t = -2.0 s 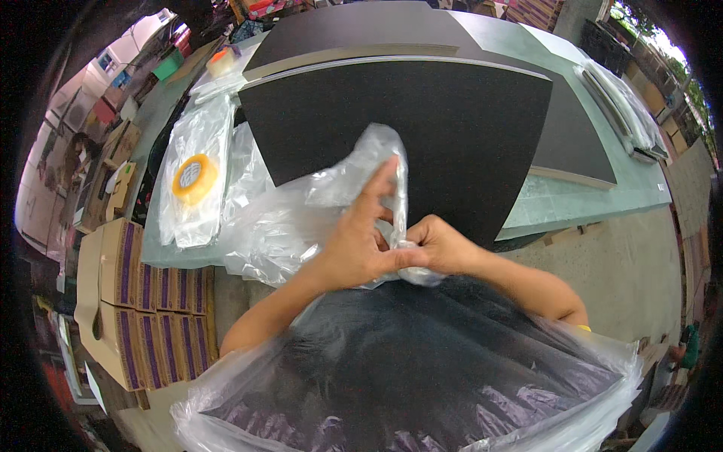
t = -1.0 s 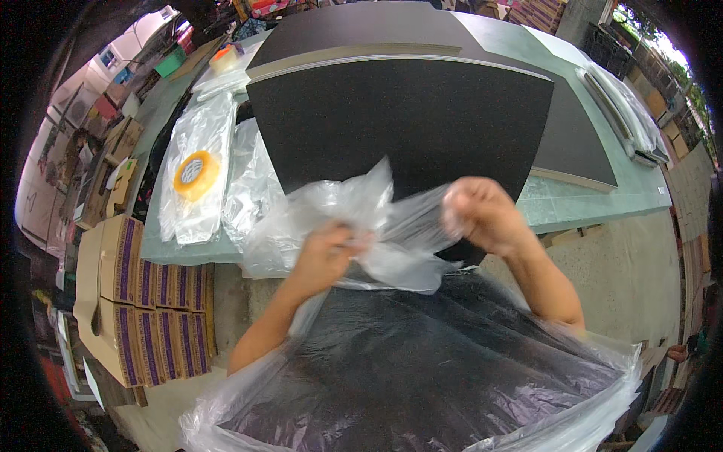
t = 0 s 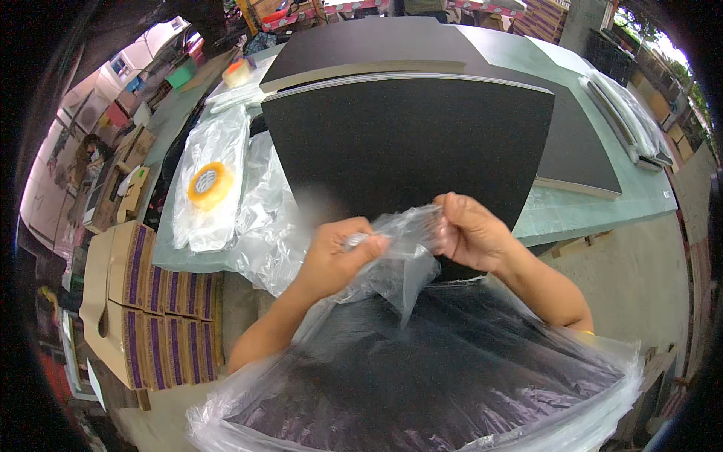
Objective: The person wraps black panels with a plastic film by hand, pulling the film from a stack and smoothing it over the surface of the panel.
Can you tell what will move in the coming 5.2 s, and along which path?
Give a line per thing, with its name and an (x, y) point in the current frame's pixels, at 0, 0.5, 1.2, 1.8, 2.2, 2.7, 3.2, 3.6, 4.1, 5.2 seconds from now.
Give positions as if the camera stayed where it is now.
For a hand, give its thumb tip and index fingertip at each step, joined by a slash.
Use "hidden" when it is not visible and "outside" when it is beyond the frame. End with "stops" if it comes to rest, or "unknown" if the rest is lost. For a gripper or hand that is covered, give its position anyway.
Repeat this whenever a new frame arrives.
clear plastic bag: (339, 254) (319, 239) (437, 280) (419, 299) (465, 216) (464, 233) (412, 105) (491, 152) (475, 284) (422, 329)
black and white panel: (412, 160) (412, 160) (412, 160) (412, 160) (412, 160) (412, 160) (413, 184) (430, 209) (445, 270) (421, 328)
left hand: (382, 245)/(376, 251) (406, 303)/(405, 275) (392, 287)/(394, 257) (363, 363)/(379, 336) (347, 322)/(350, 312) (284, 292)/(282, 286) (254, 142)/(275, 88) (234, 191)/(252, 134) (271, 294)/(275, 285) (341, 317)/(338, 313)
right hand: (454, 192)/(448, 216) (477, 253)/(469, 236) (446, 284)/(447, 300) (489, 308)/(485, 293) (532, 187)/(524, 149) (573, 149)/(572, 123) (574, 125)/(557, 84) (605, 181)/(595, 139) (551, 268)/(542, 260) (474, 285)/(468, 290)

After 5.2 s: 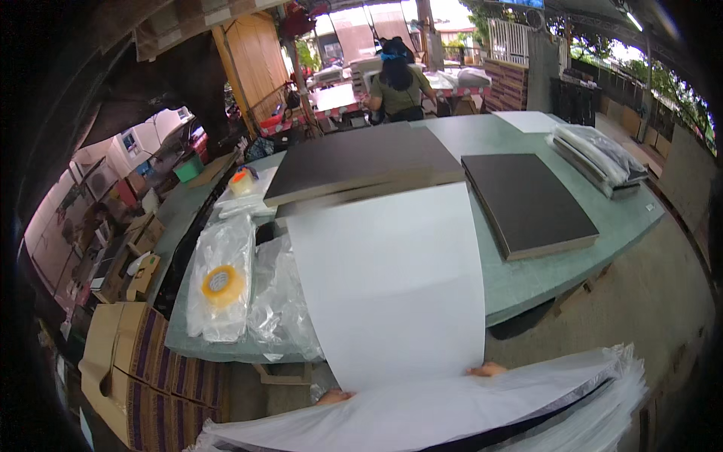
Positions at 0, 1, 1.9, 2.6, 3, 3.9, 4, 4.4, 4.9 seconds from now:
clear plastic bag: (424, 407) (432, 421) (402, 430) stops
clear plastic bag: hidden (312, 372) (375, 327) (366, 330) (375, 328) (380, 345) (384, 341) (357, 339) (348, 314)
black and white panel: (424, 407) (432, 421) (402, 430) stops
left hand: (347, 406)/(344, 402) (376, 410)/(391, 407) (336, 307)/(331, 304) (345, 314)/(333, 309) (359, 323)/(353, 303) (335, 327)/(337, 327) (340, 329)/(344, 328) (394, 348)/(388, 348) (401, 352)/(385, 330)
right hand: (470, 362)/(466, 367) (458, 408)/(431, 403) (423, 371)/(408, 345) (418, 371)/(430, 361) (414, 329)/(422, 337) (425, 315)/(424, 324) (430, 318)/(428, 328) (400, 325)/(410, 337) (411, 329)/(413, 339)

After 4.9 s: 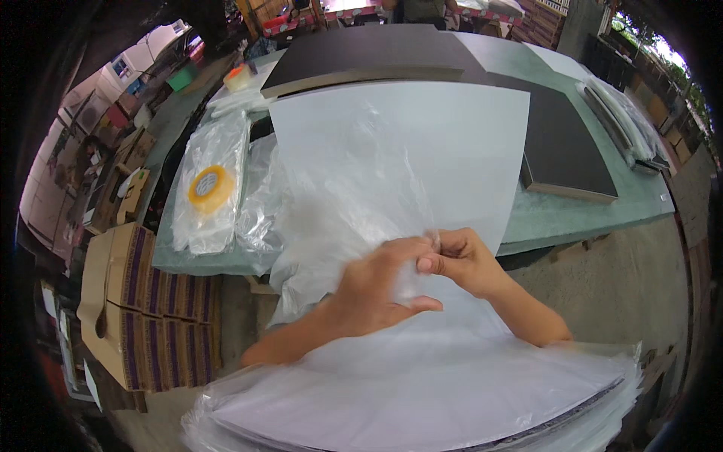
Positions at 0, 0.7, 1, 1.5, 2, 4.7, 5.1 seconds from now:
clear plastic bag: (350, 220) (361, 219) (369, 256) (383, 298) (378, 286) (434, 114) (417, 252)
black and white panel: (401, 167) (401, 167) (401, 167) (401, 167) (401, 167) (423, 187) (416, 246)
left hand: (417, 277)/(400, 246) (405, 297)/(409, 285) (398, 268)/(380, 271) (362, 284)/(373, 275) (275, 241)/(280, 237) (231, 151)/(248, 110) (293, 257)/(298, 254)
right hand: (431, 248)/(430, 260) (480, 246)/(486, 233) (442, 266)/(453, 253) (446, 345)/(455, 346) (502, 334)/(515, 329) (566, 136)/(551, 106) (502, 283)/(495, 267)

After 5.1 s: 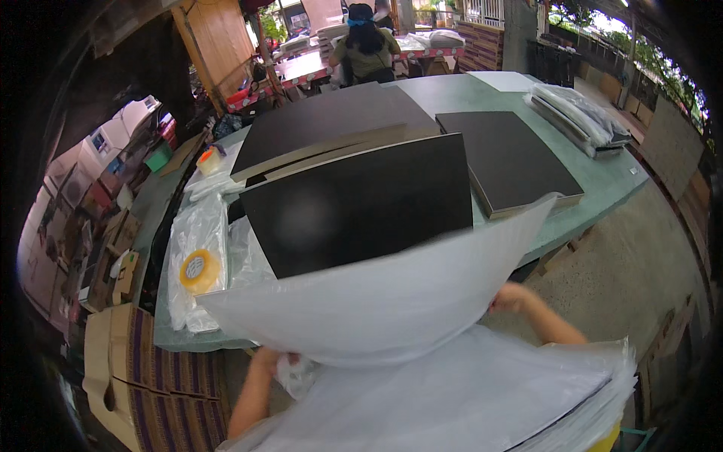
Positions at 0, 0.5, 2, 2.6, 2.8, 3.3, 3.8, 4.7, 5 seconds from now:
clear plastic bag: (390, 305) (413, 383) (396, 395) (398, 410) stops
clear plastic bag: hidden hidden (298, 364) (390, 277) (364, 287) (361, 301) (348, 312) (358, 292) (364, 292)
black and white panel: (390, 299) (413, 383) (404, 387) (398, 410) stops
left hand: (283, 328)/(288, 325) (322, 357)/(326, 363) (374, 353)/(372, 354) (361, 297)/(347, 268) (317, 278)/(307, 264) (310, 284)/(300, 267) (393, 320)/(379, 321) (272, 312)/(272, 303) (167, 387)/(166, 380)
right hand: (478, 313)/(469, 301) (478, 317)/(476, 314) (456, 344)/(457, 336) (391, 308)/(383, 282) (410, 329)/(403, 310) (414, 284)/(418, 282) (381, 296)/(382, 309) (445, 238)/(436, 242) (466, 203)/(454, 205)

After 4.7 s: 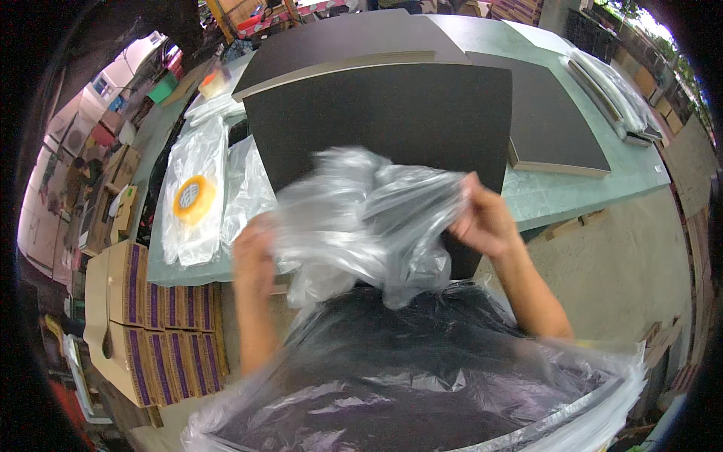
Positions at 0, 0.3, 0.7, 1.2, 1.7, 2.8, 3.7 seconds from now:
clear plastic bag: (361, 226) (368, 226) (310, 235) (319, 235) (379, 289) (372, 161) (352, 117)
left hand: (265, 245)/(265, 234) (154, 332)/(154, 325) (370, 236)/(368, 241) (393, 284)/(389, 267) (341, 284)/(359, 278) (266, 231)/(264, 224) (219, 154)/(224, 116)
right hand: (473, 177)/(462, 179) (502, 142)/(489, 141) (385, 184)/(376, 214) (439, 206)/(434, 143) (430, 317)/(411, 324) (511, 138)/(497, 119) (516, 91)/(486, 58)

